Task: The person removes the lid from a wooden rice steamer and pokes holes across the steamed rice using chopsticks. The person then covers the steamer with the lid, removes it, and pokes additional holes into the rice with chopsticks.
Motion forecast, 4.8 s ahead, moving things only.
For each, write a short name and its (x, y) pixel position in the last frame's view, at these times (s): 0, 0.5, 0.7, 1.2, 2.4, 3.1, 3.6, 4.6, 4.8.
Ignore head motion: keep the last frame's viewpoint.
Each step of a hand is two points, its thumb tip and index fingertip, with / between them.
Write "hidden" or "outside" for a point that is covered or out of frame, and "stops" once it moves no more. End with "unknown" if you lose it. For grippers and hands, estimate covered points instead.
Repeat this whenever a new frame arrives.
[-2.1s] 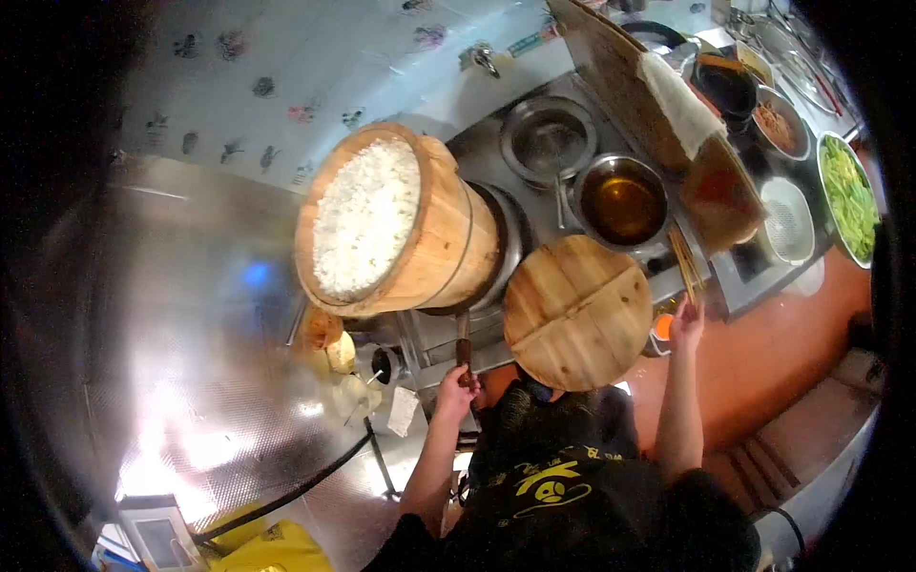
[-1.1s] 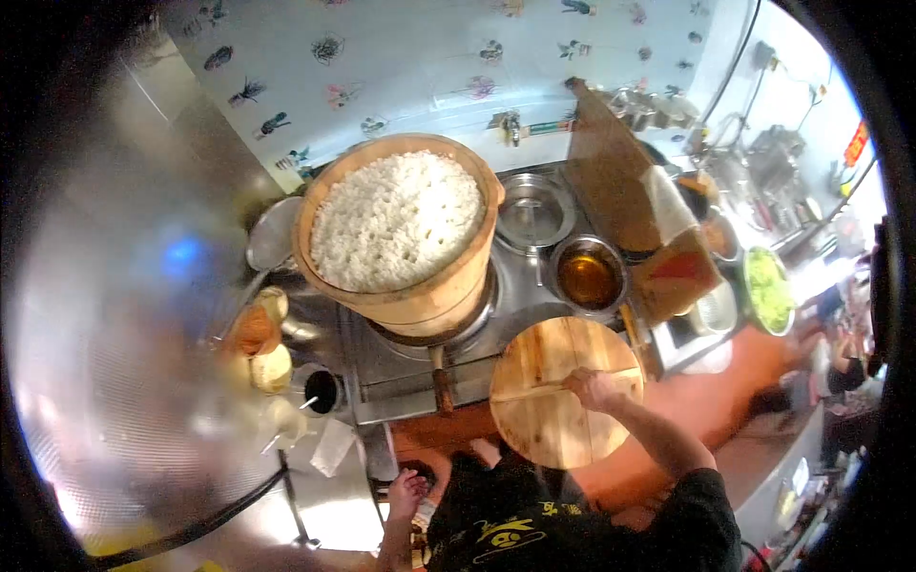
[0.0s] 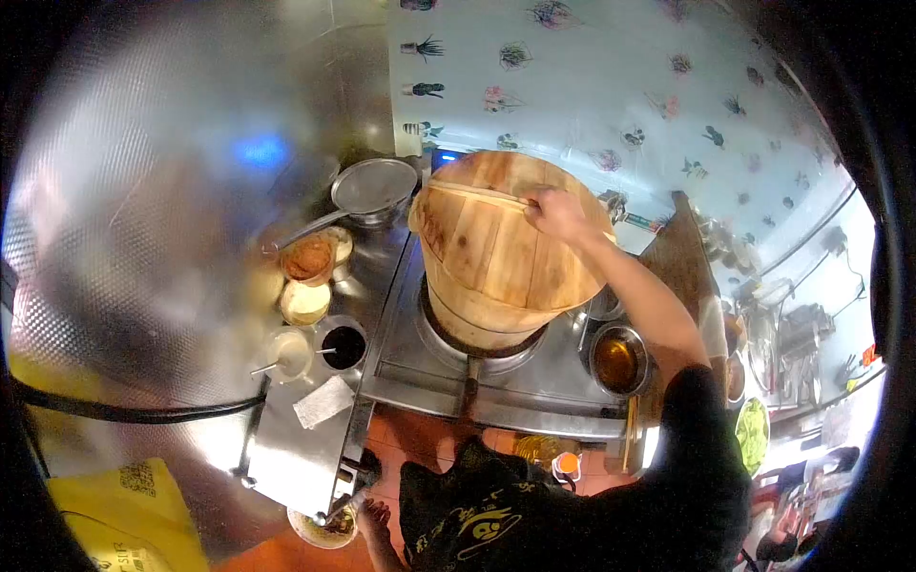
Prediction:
left hand: (362, 498)/(371, 498) (368, 483)/(374, 483) (364, 486)/(371, 488) (377, 479)/(378, 484) unknown
right hand: (533, 212)/(526, 198) (529, 210)/(525, 198) (530, 209)/(524, 199) (498, 406)/(490, 389) unknown

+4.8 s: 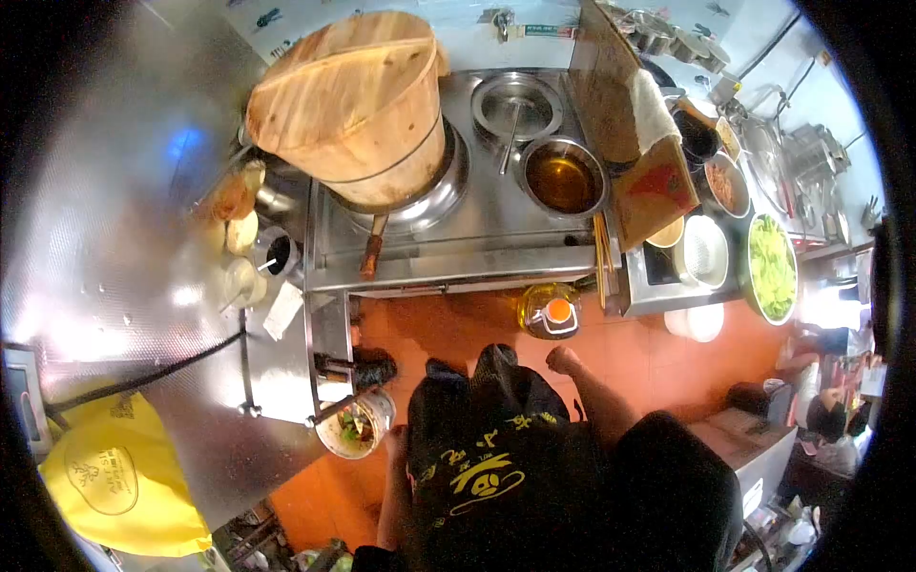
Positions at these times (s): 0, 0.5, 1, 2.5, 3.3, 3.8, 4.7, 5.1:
left hand: (407, 427)/(405, 430) (361, 372)/(363, 379) (339, 315)/(342, 319) (340, 352)/(344, 360) (385, 362)/(382, 364) (389, 368)/(384, 367) stops
right hand: (551, 368)/(553, 362) (541, 357)/(543, 358) (498, 373)/(498, 376) (513, 366)/(518, 364) (545, 358)/(545, 360) stops

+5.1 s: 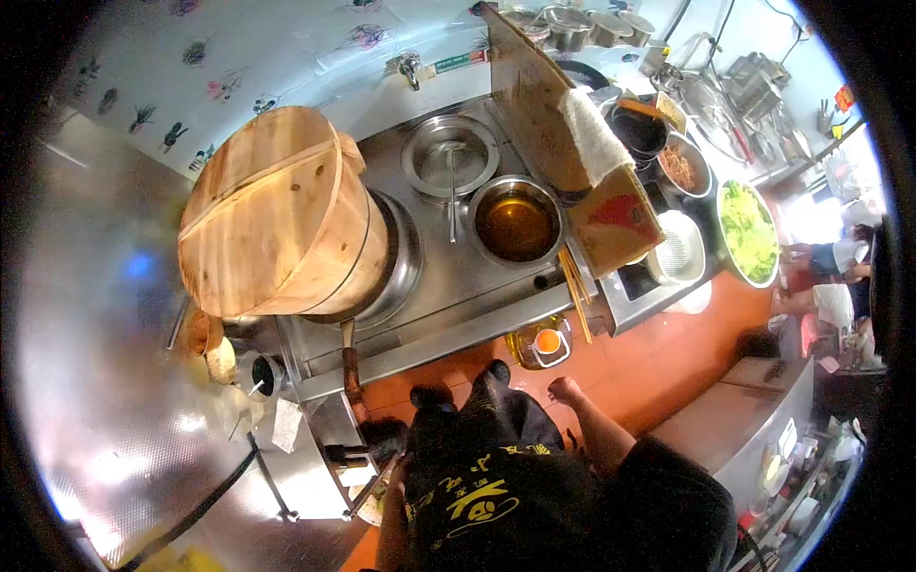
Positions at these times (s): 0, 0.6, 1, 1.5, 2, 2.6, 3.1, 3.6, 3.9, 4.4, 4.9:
left hand: (405, 453)/(401, 450) (402, 451)/(406, 452) (402, 450)/(404, 451) (404, 446)/(404, 446) (453, 397)/(448, 392) (463, 416)/(462, 402) (390, 416)/(391, 416) (382, 444)/(387, 444) (384, 431)/(388, 434) (375, 454)/(380, 458) (391, 445)/(390, 450)
right hand: (547, 395)/(550, 394) (548, 391)/(553, 387) (553, 386)/(554, 382) (544, 388)/(546, 389) (565, 439)/(561, 438) (519, 496)/(516, 499) (547, 420)/(545, 424) (537, 396)/(539, 396) (551, 407)/(555, 407) (539, 410)/(537, 414) (545, 414)/(542, 417)

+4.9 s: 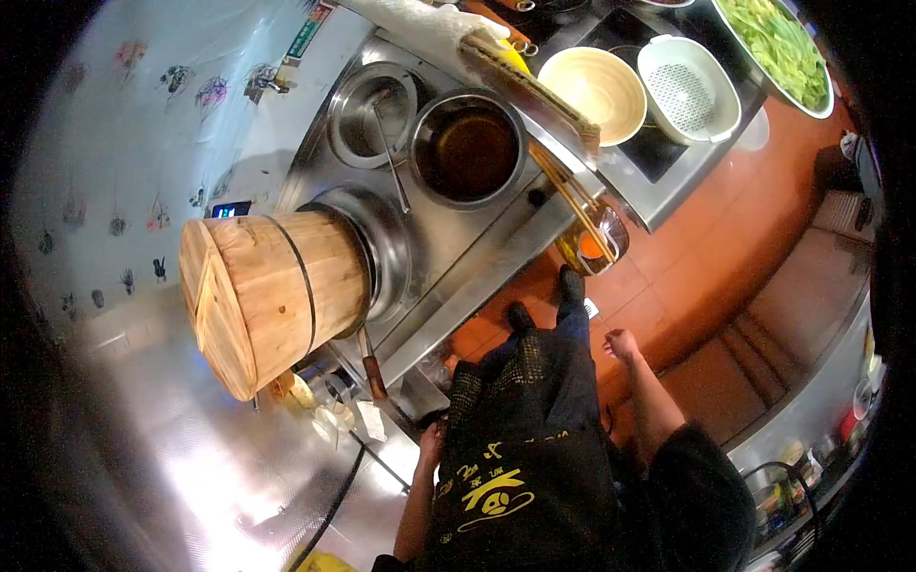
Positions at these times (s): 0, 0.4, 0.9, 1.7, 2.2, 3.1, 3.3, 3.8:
left hand: (441, 425)/(444, 426) (440, 429)/(443, 430) (418, 428)/(418, 426) outside outside (293, 527)/(297, 524) (358, 457)/(366, 458) (397, 435)/(406, 442)
right hand: (606, 336)/(604, 339) (600, 346)/(597, 351) (604, 334)/(603, 336) (541, 326)/(547, 333) (533, 341)/(538, 343) (535, 360)/(535, 358) (537, 362)/(540, 361) (509, 374)/(516, 373)

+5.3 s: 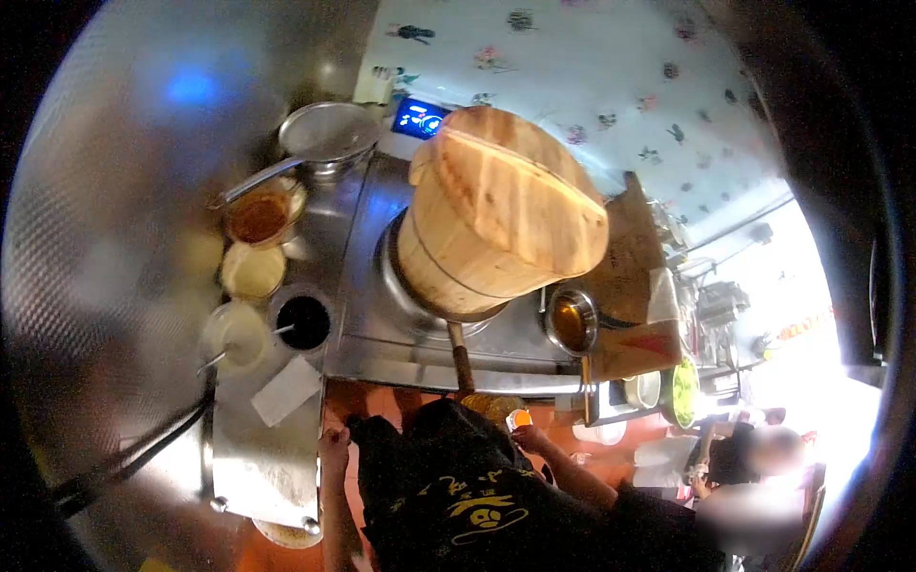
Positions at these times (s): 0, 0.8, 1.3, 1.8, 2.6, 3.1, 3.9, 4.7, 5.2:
left hand: (346, 427)/(344, 439) (348, 431)/(345, 441) (354, 427)/(345, 435) (453, 380)/(454, 390) (471, 375)/(473, 382) (466, 373)/(474, 384) (459, 377)/(467, 383) (443, 386)/(457, 390) (362, 446)/(369, 449)
right hand: (514, 439)/(517, 440) (517, 442)/(518, 440) (505, 432)/(506, 430) (521, 432)/(517, 438) (519, 435)/(511, 445) (507, 446)/(495, 453) (510, 448)/(510, 449) (578, 383)/(575, 385) (586, 186)/(579, 173)

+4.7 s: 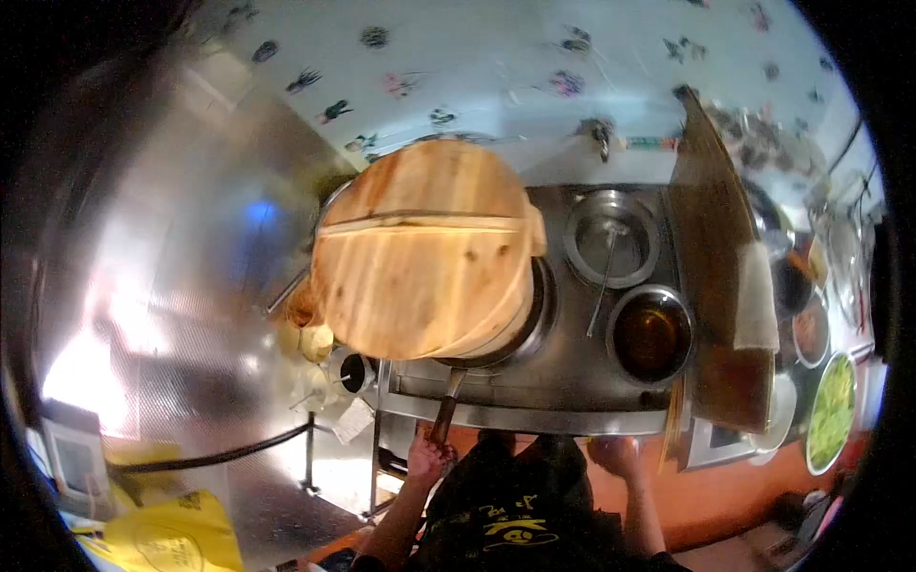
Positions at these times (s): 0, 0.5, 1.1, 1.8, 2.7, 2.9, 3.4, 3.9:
round wooden steamer lid: (419, 246) (407, 246) (412, 240) (406, 242) (398, 248) (379, 259) (335, 285) (335, 285)
left hand: (418, 433)/(438, 437) (393, 466)/(401, 469) (377, 480)/(386, 486) (393, 478)/(401, 480) (388, 476)/(396, 478) (382, 479)/(390, 479) (394, 480)/(395, 482) (379, 477)/(383, 479)
right hand: (596, 444)/(601, 443) (385, 244)/(389, 224) (384, 230)/(384, 221) (385, 229)/(385, 217) (391, 231)/(390, 218) (367, 236)/(370, 219) (349, 305)/(355, 291) (357, 305)/(365, 292)

